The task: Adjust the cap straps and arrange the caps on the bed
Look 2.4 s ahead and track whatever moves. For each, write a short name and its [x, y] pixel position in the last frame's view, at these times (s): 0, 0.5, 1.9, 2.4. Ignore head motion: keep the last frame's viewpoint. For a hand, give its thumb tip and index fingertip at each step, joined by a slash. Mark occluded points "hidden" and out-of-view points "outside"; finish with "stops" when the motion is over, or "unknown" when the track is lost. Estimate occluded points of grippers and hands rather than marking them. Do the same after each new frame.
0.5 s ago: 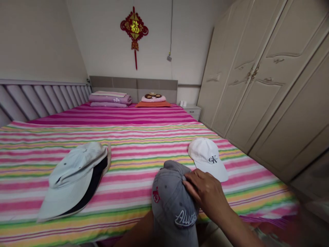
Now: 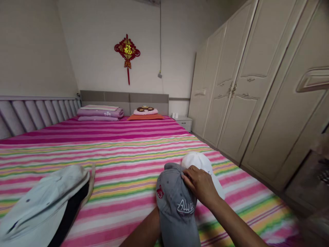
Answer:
gray baseball cap with 'Always' lettering: [176, 202] [179, 189] stops
right hand: [184, 175]/[183, 176] [181, 160]/[183, 162] [195, 174]/[197, 183] [194, 206]/[196, 202]

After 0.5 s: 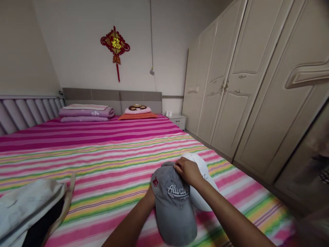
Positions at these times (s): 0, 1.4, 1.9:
left hand: [164, 176]/[165, 171] [158, 195]/[157, 191] [157, 200]/[156, 190]
right hand: [175, 166]/[177, 167] [191, 181]/[193, 191] [190, 218]/[192, 212]

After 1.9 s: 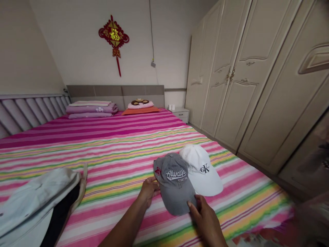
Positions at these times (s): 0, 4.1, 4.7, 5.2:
gray baseball cap with 'Always' lettering: [175, 183] [161, 203] stops
pale blue-white cap with polo player logo: [36, 204] outside outside outside
right hand: [191, 201]/[193, 196] outside [138, 233]/[122, 237] [154, 220]/[141, 226]

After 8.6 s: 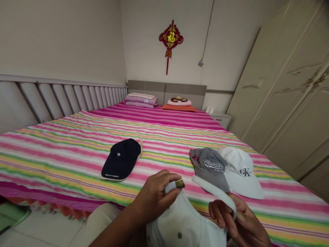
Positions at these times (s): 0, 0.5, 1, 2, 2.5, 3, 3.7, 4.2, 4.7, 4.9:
pale blue-white cap with polo player logo: [182, 225] [179, 228] [177, 228] [189, 233] [189, 237] [186, 239] [187, 227] [185, 231] [182, 236] [182, 235]
left hand: [177, 190]/[184, 179] [178, 186]/[183, 183] [177, 186]/[182, 183] [188, 205]/[199, 194] [188, 203]/[198, 194] [187, 203]/[195, 195] [193, 189]/[202, 180] [190, 192]/[199, 182] [188, 195]/[194, 182] [188, 197]/[192, 185]
right hand: [238, 212]/[230, 215] [223, 205]/[217, 191] [206, 204]/[199, 201] [199, 196]/[206, 204] [198, 196]/[205, 205] [196, 196]/[201, 206] [202, 183]/[205, 193] [197, 188]/[202, 198] [193, 191]/[197, 204] [193, 191]/[196, 198]

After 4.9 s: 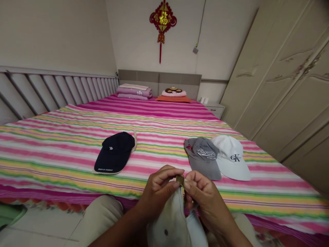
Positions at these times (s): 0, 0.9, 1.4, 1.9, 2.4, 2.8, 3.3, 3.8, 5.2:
pale blue-white cap with polo player logo: [173, 221] [174, 224] [174, 225] [172, 225] [172, 225] [173, 227] [173, 228] [173, 230] [168, 227]
left hand: [180, 185]/[184, 173] [177, 182]/[175, 164] [176, 184]/[175, 165] [175, 182]/[172, 164] [175, 183]/[171, 164] [177, 185]/[170, 162] [178, 187]/[168, 159] [176, 178]/[173, 183] [167, 177]/[163, 182]
right hand: [185, 180]/[188, 186] [183, 183]/[187, 196] [183, 183]/[185, 197] [182, 182]/[183, 194] [182, 183]/[183, 195] [184, 183]/[183, 195] [183, 186]/[185, 198] [183, 186]/[187, 196] [187, 198]/[182, 201]

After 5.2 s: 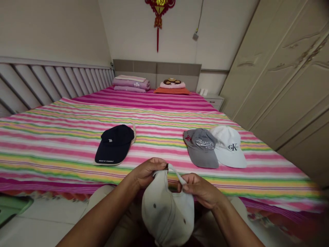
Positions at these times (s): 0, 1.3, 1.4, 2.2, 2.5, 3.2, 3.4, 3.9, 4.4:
pale blue-white cap with polo player logo: [168, 209] [171, 200] [169, 200] [168, 193] [172, 184] [170, 179] [172, 179] [180, 181] [183, 183]
left hand: [166, 165]/[163, 170] [155, 159]/[160, 158] [155, 161]/[158, 161] [153, 157]/[160, 154] [148, 158]/[155, 155] [153, 153]/[160, 155] [155, 153]/[163, 157] [151, 156]/[162, 154] [165, 161]/[179, 157]
right hand: [186, 184]/[180, 187] [195, 167]/[179, 159] [197, 171]/[176, 157] [193, 179]/[182, 174] [193, 157]/[188, 156] [198, 152]/[186, 151] [203, 153]/[188, 153] [204, 154]/[194, 151] [206, 156]/[198, 153]

